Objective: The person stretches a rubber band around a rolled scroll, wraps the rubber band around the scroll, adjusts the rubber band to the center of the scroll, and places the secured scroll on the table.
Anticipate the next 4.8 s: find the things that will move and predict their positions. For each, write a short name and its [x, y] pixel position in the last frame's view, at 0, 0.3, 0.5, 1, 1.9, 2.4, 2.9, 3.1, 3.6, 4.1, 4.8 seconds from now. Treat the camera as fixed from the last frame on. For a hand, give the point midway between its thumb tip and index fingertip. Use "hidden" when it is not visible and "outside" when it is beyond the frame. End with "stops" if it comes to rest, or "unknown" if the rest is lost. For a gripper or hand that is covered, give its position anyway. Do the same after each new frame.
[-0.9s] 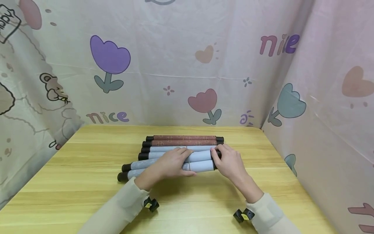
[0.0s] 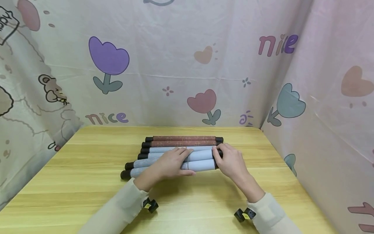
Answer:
left hand: [191, 163] [189, 163] [188, 163] [192, 163] [190, 163] [188, 162] [185, 163] [189, 162] [187, 162] [183, 161] [187, 161]

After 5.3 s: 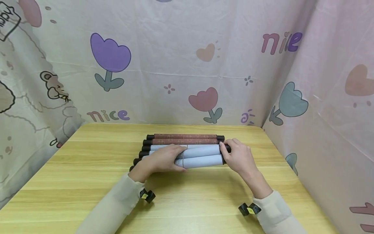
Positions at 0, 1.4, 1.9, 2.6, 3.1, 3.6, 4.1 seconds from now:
light blue rolled scroll: [181, 159] [181, 159] [181, 160] [179, 161] [184, 163] [187, 167] [187, 167]
thin brown rubber band: [183, 159] [180, 159] [180, 160] [178, 161] [184, 163] [187, 167] [187, 167]
left hand: [182, 160] [175, 160] [159, 163] [155, 165] [160, 166] [163, 169] [164, 170]
right hand: [219, 145] [219, 145] [218, 146] [214, 160] [219, 164] [219, 169] [219, 169]

